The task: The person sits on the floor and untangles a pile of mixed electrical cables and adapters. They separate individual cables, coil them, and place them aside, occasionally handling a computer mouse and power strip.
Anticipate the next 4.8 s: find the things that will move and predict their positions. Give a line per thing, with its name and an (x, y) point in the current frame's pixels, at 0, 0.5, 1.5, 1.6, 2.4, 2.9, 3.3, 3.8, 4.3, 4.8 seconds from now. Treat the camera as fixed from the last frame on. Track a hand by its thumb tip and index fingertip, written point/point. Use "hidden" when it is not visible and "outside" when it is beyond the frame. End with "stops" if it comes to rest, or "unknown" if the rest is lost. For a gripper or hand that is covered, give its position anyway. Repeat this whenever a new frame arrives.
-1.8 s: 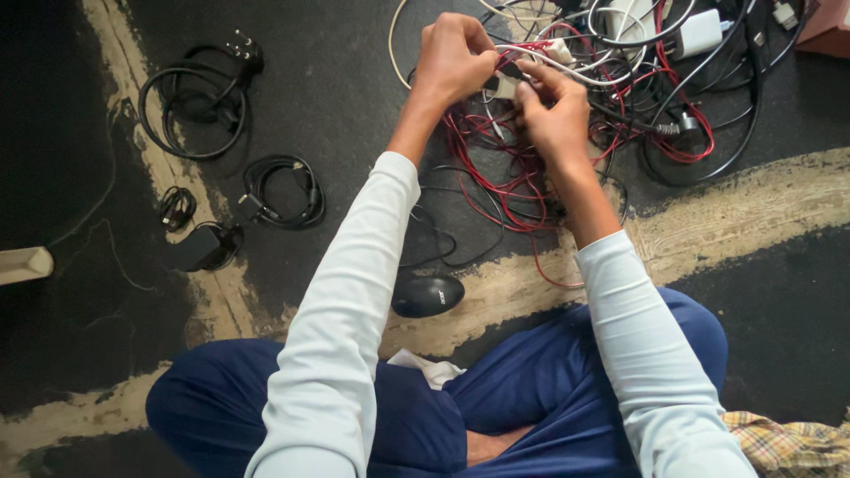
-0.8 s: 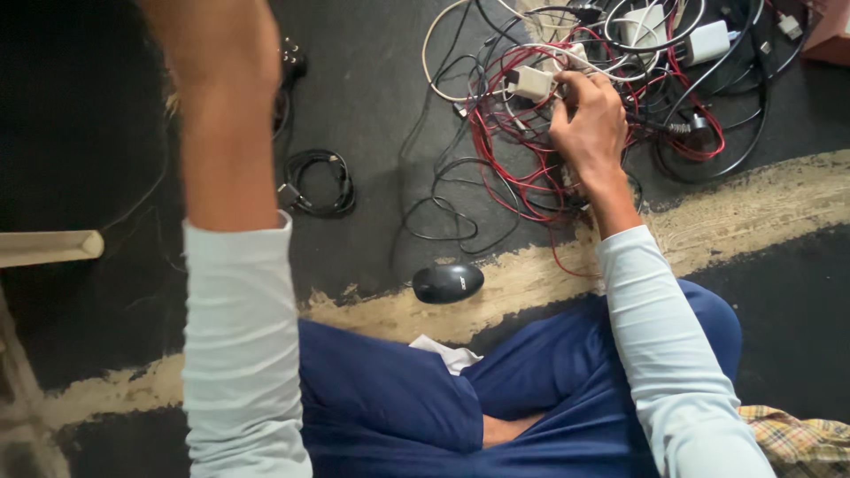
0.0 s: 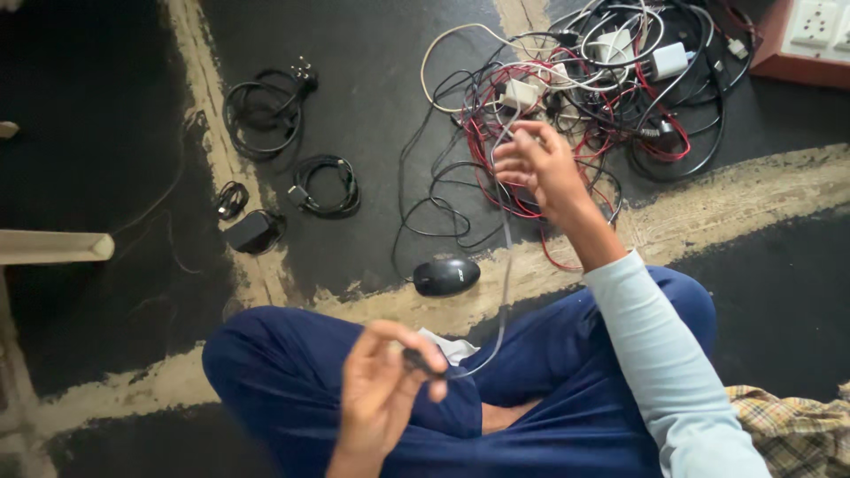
thin black USB mouse cable: (506, 246) (483, 177) (525, 129) (523, 128) (514, 108) (508, 90) (498, 66) (436, 113) (392, 129) (410, 148)
left hand: (385, 342)/(406, 334) (475, 161)/(481, 162) (501, 87)/(500, 81) (501, 88)/(500, 84) (506, 102)/(519, 82) (496, 86)/(499, 78) (457, 26)/(460, 22) (281, 29)/(280, 19) (190, 177)/(191, 168) (369, 183)/(380, 170)
right hand: (519, 137)/(512, 132) (493, 183)/(484, 166) (529, 141)/(534, 133) (530, 139)/(535, 129) (517, 113)/(515, 103) (536, 99)/(532, 99) (537, 104)/(536, 102) (537, 109)/(533, 109) stops

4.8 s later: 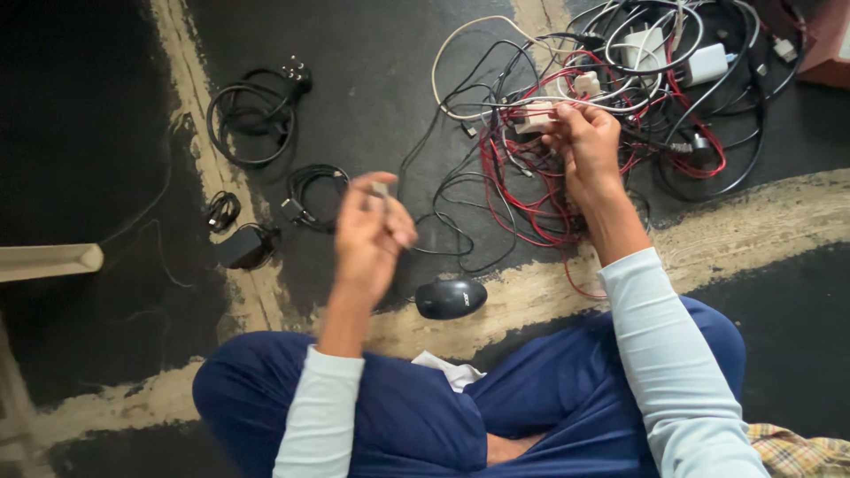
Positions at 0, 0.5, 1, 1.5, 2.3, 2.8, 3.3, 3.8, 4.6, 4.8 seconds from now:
thin black USB mouse cable: (418, 159) (460, 200) (465, 179) (474, 161) (478, 168) (453, 173) (470, 201) (471, 191) (455, 203) (462, 203)
tangled pile of cables and adapters: (622, 109) (633, 89) stops
left hand: (374, 197)/(386, 182) (507, 266)/(523, 250) (487, 224)/(495, 212) (462, 202)/(452, 189) (472, 49)/(462, 43) outside (382, 136)/(372, 140) (416, 220)/(407, 222) (402, 298)/(400, 288) (403, 303)/(400, 292)
right hand: (564, 106)/(562, 109) (515, 132)/(526, 125) (504, 184)/(509, 182) (581, 164)/(569, 156) (581, 162)/(567, 149) (576, 168)/(564, 151) (601, 151)/(599, 124) (621, 142)/(631, 130) (571, 133)/(590, 112) (584, 108)/(600, 102)

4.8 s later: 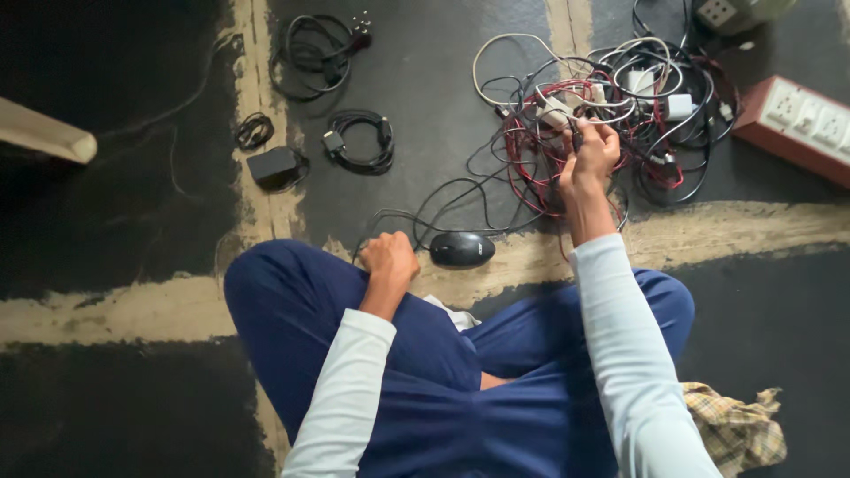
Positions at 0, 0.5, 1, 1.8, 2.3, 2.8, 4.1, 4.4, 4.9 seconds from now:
thin black USB mouse cable: (467, 183) (463, 188) (459, 191) (439, 184) (462, 182) stops
tangled pile of cables and adapters: (614, 117) (614, 117) (614, 117) (614, 117) (608, 126) (618, 121) (651, 121) (657, 121) (652, 116)
left hand: (404, 255)/(400, 247) (417, 256)/(407, 236) (438, 258)/(431, 231) (472, 279)/(458, 202) (473, 278)/(472, 217) (468, 279)/(467, 220) (466, 276)/(462, 219) stops
right hand: (585, 120)/(595, 120) (584, 120)/(601, 123) (548, 120)/(544, 127) (506, 235)/(501, 214) (538, 195)/(553, 152) (570, 160)/(583, 127) (574, 150)/(568, 139) (584, 160)/(575, 146) (518, 104)/(517, 94)

